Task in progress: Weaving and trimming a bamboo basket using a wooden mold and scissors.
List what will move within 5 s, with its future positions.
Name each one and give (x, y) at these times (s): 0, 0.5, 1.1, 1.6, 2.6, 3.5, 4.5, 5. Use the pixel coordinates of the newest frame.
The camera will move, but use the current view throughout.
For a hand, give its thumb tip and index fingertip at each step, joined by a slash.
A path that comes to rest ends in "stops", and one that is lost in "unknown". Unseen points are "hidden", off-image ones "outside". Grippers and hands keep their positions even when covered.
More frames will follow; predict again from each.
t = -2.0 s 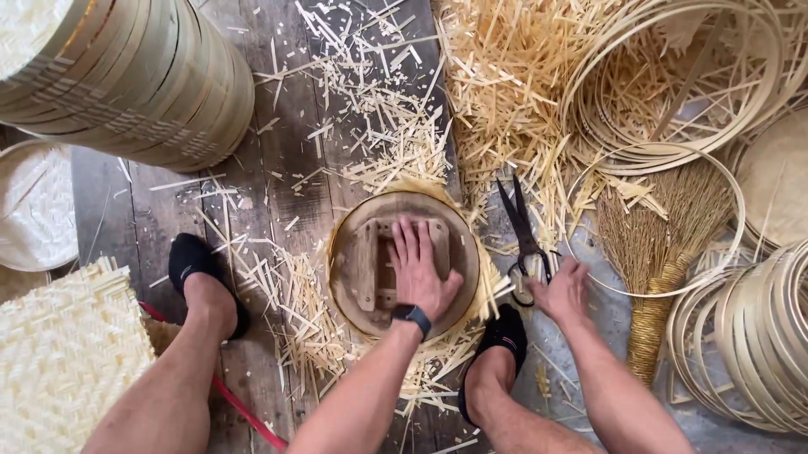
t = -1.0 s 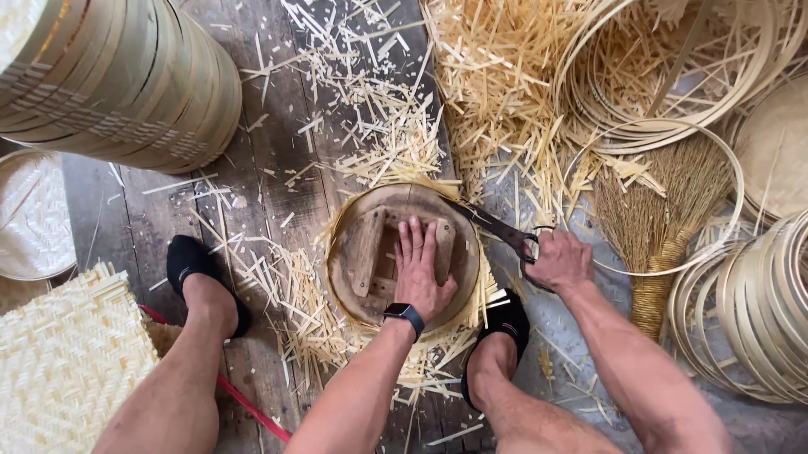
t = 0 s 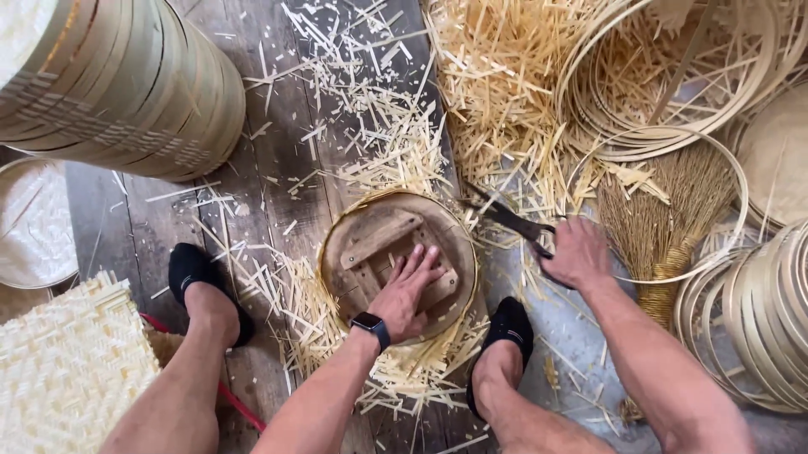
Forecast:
black metal scissors: (515, 223) (495, 232) (477, 227) (476, 224) (469, 218) (474, 225) (463, 219) (473, 218)
left hand: (420, 316)/(440, 267) (456, 297)/(414, 254) (438, 332)/(430, 271) (410, 341)/(430, 284) (437, 310)/(423, 244) (451, 283)/(401, 243) (439, 310)/(412, 247) (422, 329)/(423, 261)
right hand: (529, 248)/(558, 234) (522, 249)/(538, 230) (501, 250)/(519, 230) (503, 243)/(518, 220) (497, 240)/(514, 219) (503, 249)/(520, 224) (482, 236)/(507, 220) (507, 239)/(517, 214)

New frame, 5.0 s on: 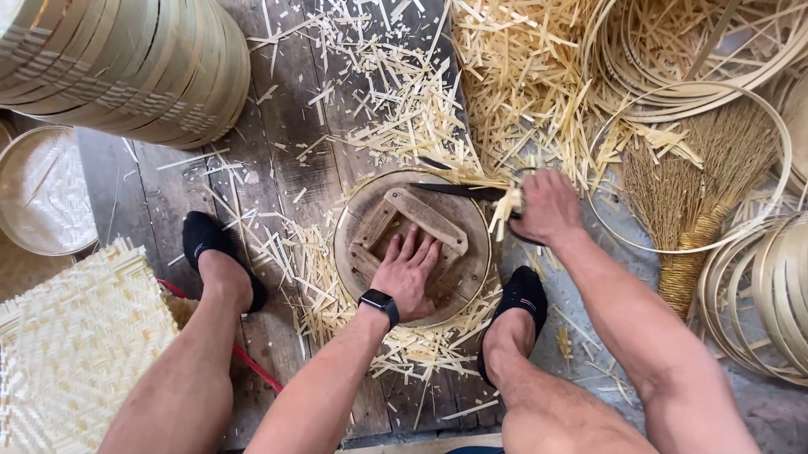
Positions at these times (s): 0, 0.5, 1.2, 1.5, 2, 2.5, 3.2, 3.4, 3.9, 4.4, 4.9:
black metal scissors: (485, 193) (497, 192) (549, 179) (559, 178) stops
round wooden mold: (412, 248) (414, 249) (411, 245) (418, 257) (419, 263) (418, 256) (415, 252) (417, 253) (425, 228) (426, 225) (421, 185)
round woven bamboo basket: (412, 248) (414, 249) (412, 244) (418, 257) (419, 262) (418, 255) (415, 251) (417, 253) (425, 228) (426, 225) (394, 176)
left hand: (433, 307)/(433, 238) (407, 305)/(438, 252) (416, 276)/(429, 253) (448, 179)/(443, 176) (476, 200)/(457, 193) (389, 176)/(380, 173) (341, 238)/(337, 242) (342, 238)/(339, 245) (404, 300)/(391, 299) (401, 285)/(395, 286) (386, 247)/(364, 221)
right hand: (521, 216)/(532, 190) (541, 210)/(544, 196) (552, 229)/(579, 204) (499, 247)/(503, 244) (489, 249)/(493, 251) (487, 267)/(492, 273) (485, 263)/(490, 270) (489, 258)/(493, 261) (493, 252)/(497, 254) (482, 231)/(501, 209) (475, 164)/(432, 179)

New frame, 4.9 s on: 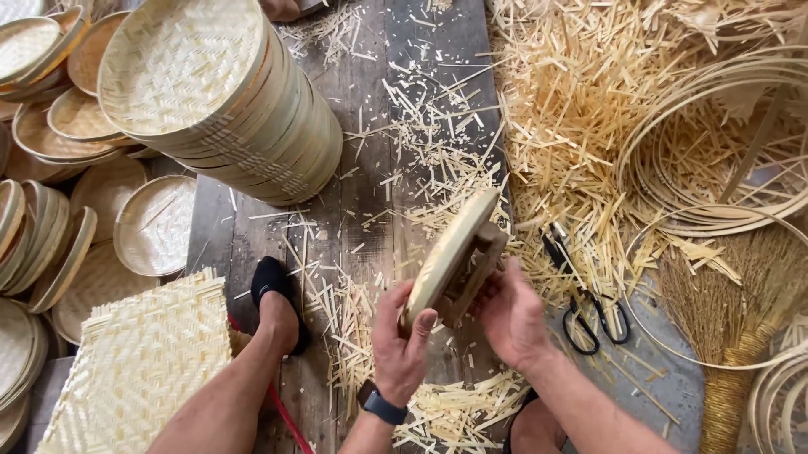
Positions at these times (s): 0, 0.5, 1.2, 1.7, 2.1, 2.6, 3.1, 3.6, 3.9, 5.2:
round wooden mold: (467, 267) (538, 353) (515, 367) (508, 371) (501, 374) (479, 322) (476, 320) (475, 319) (481, 320) (387, 300)
round woven bamboo basket: (447, 256) (426, 247) (461, 297) (469, 286) (478, 269) (155, 92) (156, 93) (159, 94) (165, 109) (165, 109)
square woven bamboo mat: (145, 366) (145, 366) (145, 366) (145, 366) (145, 366) (145, 366) (145, 366) (145, 366) (145, 366) (111, 389)
left hand: (432, 312)/(416, 288) (362, 251)/(373, 251) (388, 239)/(387, 249) (531, 361)/(524, 328) (466, 364)/(489, 340) (209, 114)/(229, 107) (197, 120)/(208, 102) (195, 141)/(205, 105) (175, 154)/(156, 111) (57, 394)/(50, 405)
right hand: (513, 258)/(474, 265) (590, 344)/(554, 325) (563, 367)/(555, 382) (551, 337)/(549, 347) (643, 350)/(628, 349) (548, 376)/(554, 364) (545, 375)/(546, 367) (548, 373)/(549, 365) (586, 362)/(558, 368) (503, 363)/(492, 364)

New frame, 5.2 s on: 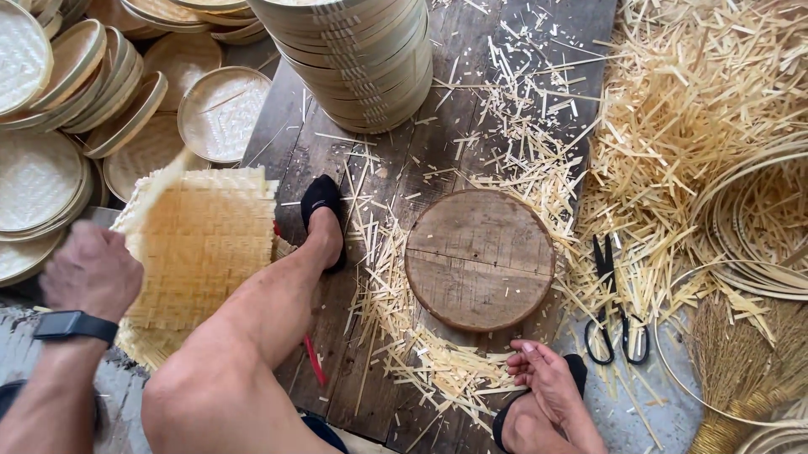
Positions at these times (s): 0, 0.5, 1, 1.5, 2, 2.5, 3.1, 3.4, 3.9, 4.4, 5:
square woven bamboo mat: (189, 252) (475, 261) (487, 268) (521, 269) (494, 260) (481, 269) (497, 265) stops
thin bamboo hoop: (739, 343) (739, 343) (739, 343) (739, 343) (739, 343) (739, 343) (804, 285) (592, 308) (548, 387) (602, 350) (578, 238)
left hand: (125, 242)/(116, 250) (419, 335)/(438, 318) (417, 256)/(404, 255) (459, 281)/(455, 275) (426, 251)/(413, 243) (424, 253)/(406, 243) (506, 218)/(486, 178) (668, 245)/(705, 156) (545, 336)/(554, 352) (489, 254)/(493, 287) (437, 225)/(440, 261)
right hand: (528, 348)/(513, 346) (609, 306)/(563, 295) (560, 309)/(565, 305) (485, 305)/(492, 269) (486, 306)/(493, 268) (669, 377)/(702, 370) (793, 423)/(768, 391) outside/(723, 438) (647, 355)/(630, 355) (798, 296)/(740, 323) (785, 296)/(715, 297)

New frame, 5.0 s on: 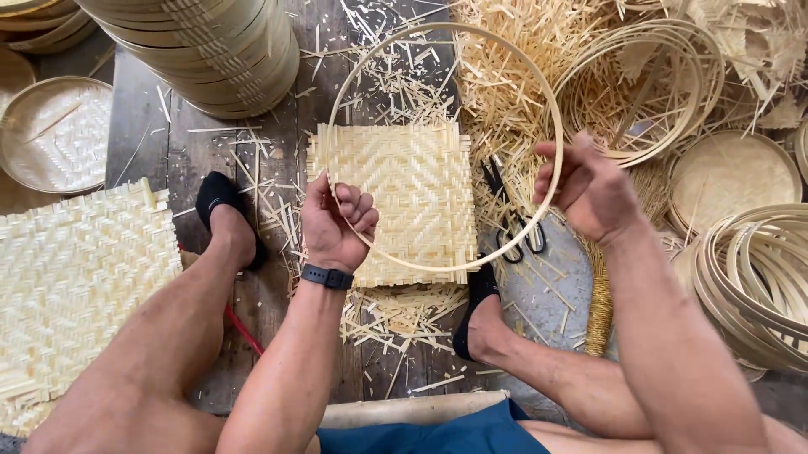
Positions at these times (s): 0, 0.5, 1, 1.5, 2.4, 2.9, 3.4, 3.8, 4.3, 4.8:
thin bamboo hoop: (444, 146) (448, 199) (435, 172) (396, 190) (396, 206) (399, 223) (395, 224) (401, 208) (409, 226) (404, 219)
left hand: (325, 167)/(339, 197) (327, 165)/(338, 189) (312, 171)/(331, 187) (300, 194)/(305, 191) (325, 218)/(316, 215) (330, 230)/(320, 225) (325, 230)/(319, 227) (358, 168)/(350, 155) (394, 155)/(398, 154) (397, 143)/(394, 154)
right hand: (575, 132)/(541, 153) (566, 140)/(561, 178) (564, 144)/(535, 169) (474, 183)/(477, 174) (462, 199)/(468, 196) (464, 210)/(470, 208) (466, 211)/(472, 208) (397, 236)/(406, 200) (374, 286)/(373, 249) (401, 151)/(400, 153)

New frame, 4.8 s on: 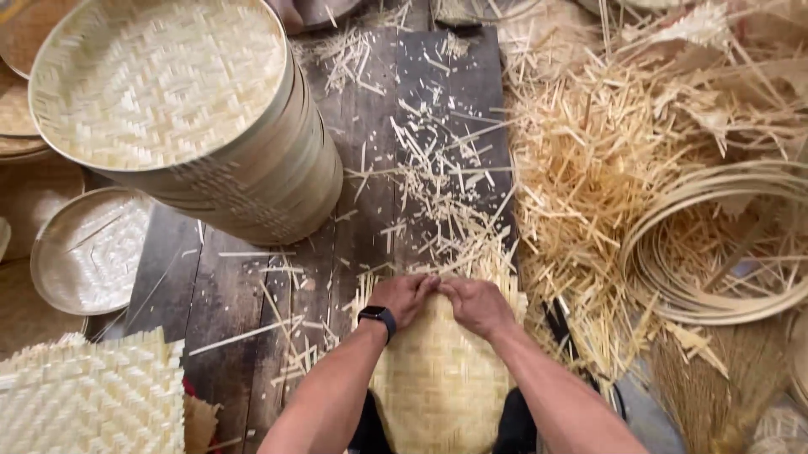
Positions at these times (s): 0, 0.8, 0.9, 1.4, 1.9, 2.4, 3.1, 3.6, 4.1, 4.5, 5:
black metal scissors: (572, 353) (572, 353) (572, 353) (572, 353) (572, 353) (572, 353) (572, 353) (555, 366) (559, 381) (535, 375) (527, 368)
round wooden mold: hidden hidden hidden hidden (428, 367) (420, 387) (461, 383) (443, 391) stops
square woven bamboo mat: (439, 366) (435, 385) (432, 376) (424, 381) (425, 348) (419, 370) (462, 381) (444, 391) (440, 383) stops
thin bamboo hoop: (439, 368) (435, 384) (432, 375) (424, 383) (425, 351) (419, 374) (462, 384) (444, 393) (440, 384) stops
left hand: (435, 278)/(430, 282) (433, 287)/(417, 295) (426, 290)/(414, 292) (373, 299)/(369, 316) (331, 346)/(326, 344) (332, 348)/(325, 350) (341, 344)/(375, 353) (477, 362)/(405, 350) (499, 397)/(446, 346) (501, 397)/(448, 346) (501, 406)/(455, 349)
right hand: (439, 288)/(438, 286) (485, 304)/(479, 318) (483, 303)/(479, 317) (480, 305)/(478, 324) (631, 328)/(633, 332) (535, 410)/(533, 402) (585, 375)/(546, 369) (571, 398)/(596, 380) (567, 436)/(575, 418) (545, 405)/(577, 392) (542, 401)/(566, 385)

